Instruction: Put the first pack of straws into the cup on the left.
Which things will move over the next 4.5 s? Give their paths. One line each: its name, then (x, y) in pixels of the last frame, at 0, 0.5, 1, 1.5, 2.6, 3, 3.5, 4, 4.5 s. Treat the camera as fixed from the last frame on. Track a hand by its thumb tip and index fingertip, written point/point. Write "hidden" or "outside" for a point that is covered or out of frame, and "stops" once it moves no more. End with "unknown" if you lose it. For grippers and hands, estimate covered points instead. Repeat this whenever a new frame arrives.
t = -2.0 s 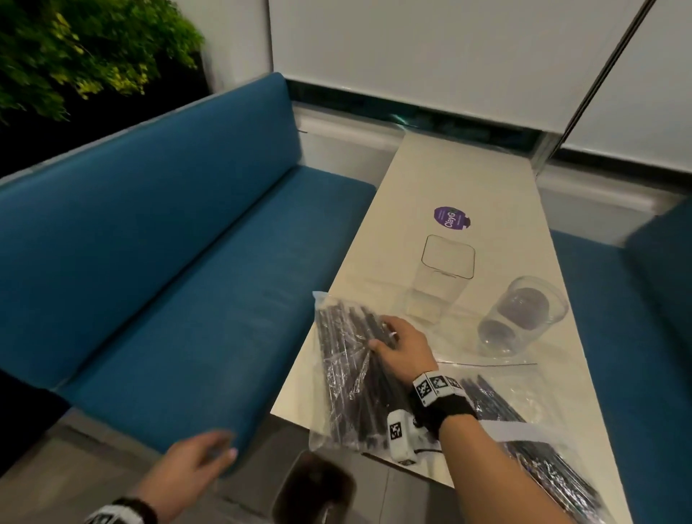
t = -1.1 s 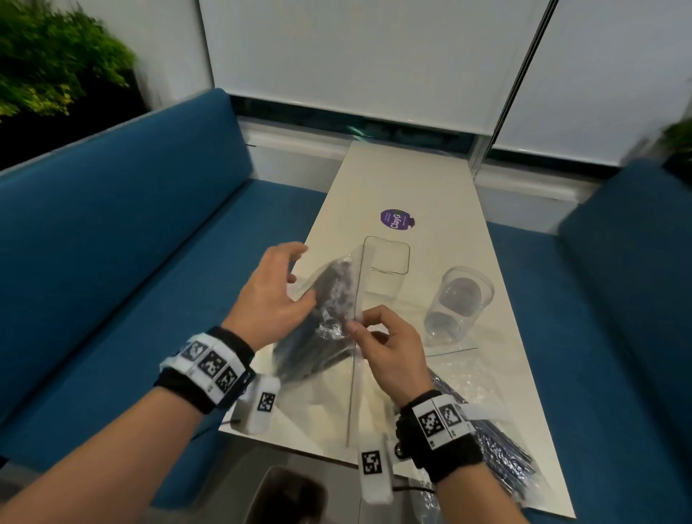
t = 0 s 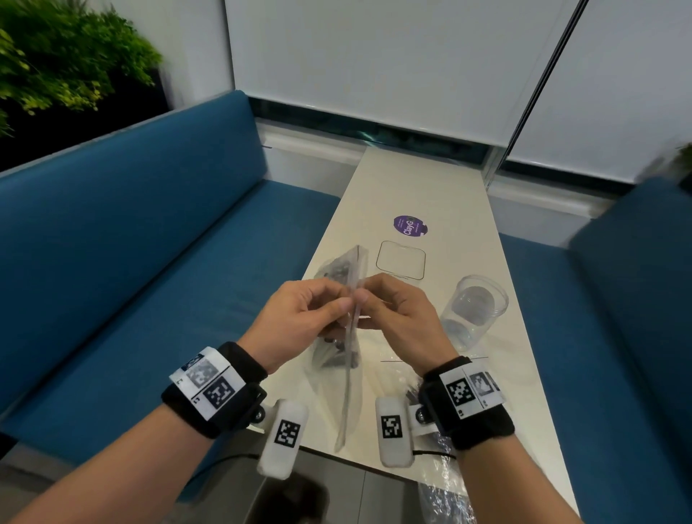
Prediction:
bundle of thick wrapped dark straws: (337, 330) (334, 321) (339, 330) (307, 353) (330, 309) (319, 334) (330, 337) (333, 326) (333, 337)
clear plastic zip bag: (339, 340) (335, 332) (341, 330) (315, 336) (331, 315) (319, 337) (324, 338) (327, 345) (325, 364)
left hand: (347, 301)/(351, 304) (315, 283)/(314, 294) (323, 282)/(324, 290) (293, 269)/(298, 279) (297, 264)/(316, 288) (295, 277)/(310, 289) (281, 296)/(300, 302) (283, 308)/(300, 302) (330, 357)/(320, 305)
right hand: (358, 289)/(351, 296) (372, 274)/(378, 287) (378, 274)/(379, 285) (350, 316)/(353, 316) (390, 279)/(377, 295) (365, 299)/(361, 297) (366, 290)/(374, 297) (383, 312)/(367, 302) (343, 362)/(363, 305)

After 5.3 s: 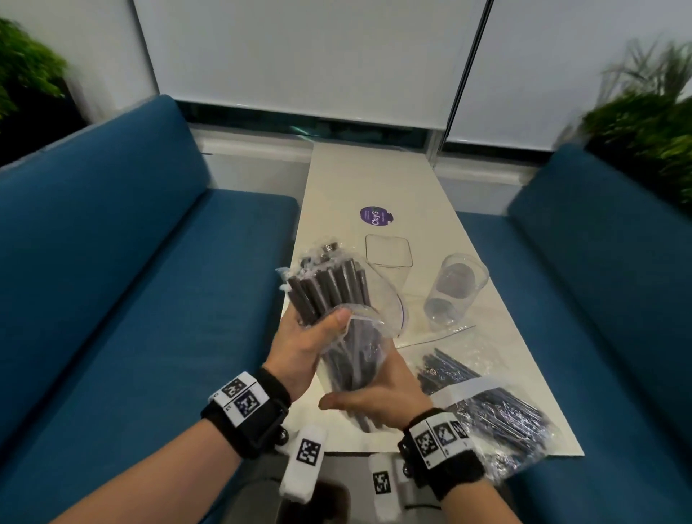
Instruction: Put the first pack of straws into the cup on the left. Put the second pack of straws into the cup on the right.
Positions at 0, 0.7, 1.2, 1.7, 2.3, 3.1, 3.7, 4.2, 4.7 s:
bundle of thick wrapped dark straws: (341, 324) (375, 315) (451, 180) (412, 171) (394, 209) (395, 262) stops
clear plastic zip bag: (355, 346) (418, 326) (496, 175) (433, 159) (415, 191) (420, 199) (479, 165) (372, 379) (382, 368)
bundle of thin wrapped dark straws: (487, 403) (487, 403) (487, 403) (487, 403) (487, 403) (487, 403) (487, 403) (487, 403) (472, 396)
left hand: (352, 315)/(345, 291) (366, 332)/(438, 326) (460, 234)/(442, 178) (425, 190)/(404, 164) (407, 218)/(382, 183) (403, 202)/(399, 182) (406, 201)/(384, 150) (339, 355)/(337, 334) (366, 370)/(350, 345)
right hand: (323, 401)/(343, 325) (384, 351)/(378, 304) (455, 243)/(454, 186) (411, 169)/(427, 153) (399, 200)/(412, 183) (413, 199)/(414, 206) (460, 169)/(460, 182) (384, 362)/(387, 333) (478, 396)/(505, 370)

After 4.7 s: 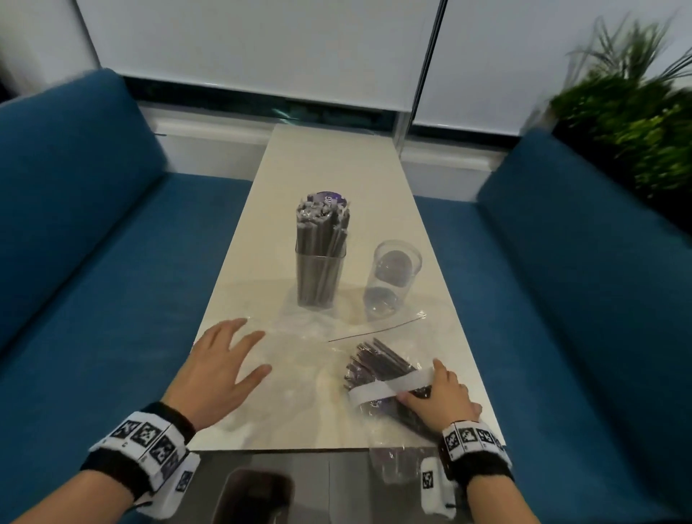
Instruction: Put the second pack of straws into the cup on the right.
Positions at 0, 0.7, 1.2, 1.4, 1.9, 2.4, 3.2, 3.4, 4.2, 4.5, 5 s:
bundle of thin wrapped dark straws: (395, 389) (419, 363) (429, 358) (425, 378) (411, 392) (438, 377) (430, 359) (427, 361) (436, 341) (434, 354) (438, 362)
clear zip bag with white stripe: (391, 384) (454, 351) (463, 354) (462, 367) (454, 383) (512, 372) (506, 385) (496, 392) (486, 372) (487, 361) (488, 367)
left hand: (268, 366)/(261, 338) (405, 342)/(422, 329) (420, 307)/(403, 275) (462, 322)/(440, 336) (436, 331)/(433, 333) (465, 336)/(462, 335) (473, 335)/(452, 337) (457, 339)/(463, 333) (430, 304)/(442, 315) (440, 307)/(437, 324) (426, 302)/(435, 302)
right hand: (400, 389)/(434, 361) (506, 359)/(506, 357) (482, 327)/(484, 327) (460, 348)/(466, 345) (459, 322)/(453, 342) (479, 330)/(472, 326) (472, 324)/(473, 327) (459, 325)/(464, 334) (460, 342)/(467, 343) (485, 297)/(477, 302) (478, 311)/(478, 305)

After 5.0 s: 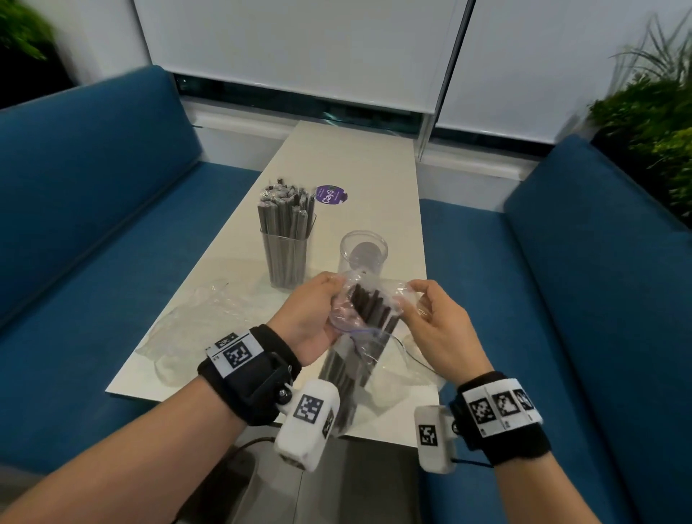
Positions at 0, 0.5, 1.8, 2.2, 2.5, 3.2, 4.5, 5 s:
bundle of thin wrapped dark straws: (359, 346) (357, 340) (394, 321) (383, 351) (395, 335) (384, 333) (374, 334) (386, 285)
clear zip bag with white stripe: (370, 344) (370, 340) (382, 322) (385, 349) (386, 338) (379, 340) (381, 346) (394, 294)
left hand: (346, 282)/(362, 285) (342, 256)/(341, 288) (349, 270)/(349, 301) (365, 294)/(366, 302) (359, 278)/(361, 301) (356, 297)/(351, 291) (399, 359)/(385, 306) (392, 272)/(361, 257)
right hand: (399, 296)/(403, 292) (399, 329)/(407, 298) (431, 297)/(415, 291) (417, 296)/(400, 301) (417, 288)/(409, 318) (411, 294)/(414, 291) (350, 356)/(353, 317) (395, 360)/(401, 328)

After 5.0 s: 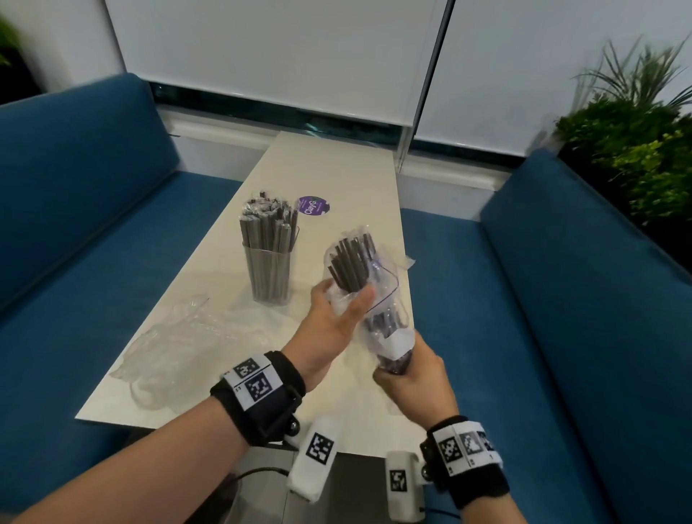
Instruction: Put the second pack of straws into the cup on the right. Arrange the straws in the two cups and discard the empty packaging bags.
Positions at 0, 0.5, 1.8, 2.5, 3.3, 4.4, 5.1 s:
bundle of thin wrapped dark straws: (371, 300) (410, 237) (355, 232) (346, 258) (346, 258) (346, 258) (349, 252)
clear zip bag with white stripe: (378, 308) (406, 244) (356, 230) (359, 212) (405, 148) (342, 364) (342, 364)
left hand: (376, 287)/(345, 272) (384, 258)/(384, 240) (360, 238)/(351, 211) (336, 208)/(340, 192) (349, 145)/(340, 131) (340, 273)/(329, 219) (345, 255)/(342, 235)
right hand: (380, 373)/(385, 341) (405, 262)/(412, 179) (353, 215)/(369, 195) (364, 190)/(372, 184) (417, 132)/(425, 138) (359, 283)/(387, 234) (351, 275)/(374, 215)

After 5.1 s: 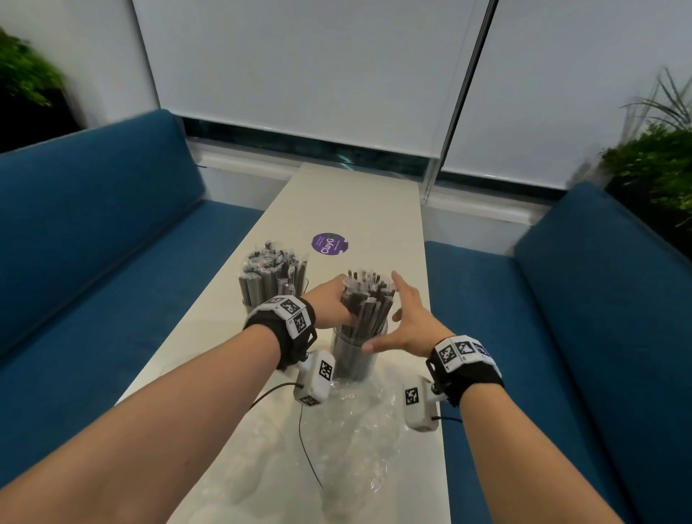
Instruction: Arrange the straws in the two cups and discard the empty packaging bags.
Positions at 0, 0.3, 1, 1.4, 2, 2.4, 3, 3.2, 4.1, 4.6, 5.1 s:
bundle of thick wrapped dark straws: (272, 284) (272, 284) (272, 284) (272, 284) (272, 284) (272, 284) (255, 289) (250, 286) (257, 294) (261, 297) (260, 300)
left hand: (357, 320)/(355, 294) (355, 336)/(343, 267) (360, 291)/(356, 292) (363, 336)/(349, 281) (356, 326)/(338, 282) (329, 315)/(324, 295) (257, 312)/(261, 247) (263, 287)/(272, 260) (252, 303)/(259, 252) (254, 301)/(262, 267) (219, 319)/(218, 268)
right hand: (363, 347)/(393, 272) (354, 322)/(373, 274) (372, 293)/(379, 284) (372, 339)/(387, 286) (365, 322)/(378, 295) (401, 319)/(406, 296) (251, 311)/(306, 257) (273, 298)/(288, 266) (269, 299)/(307, 260) (272, 298)/(300, 267) (287, 339)/(291, 312)

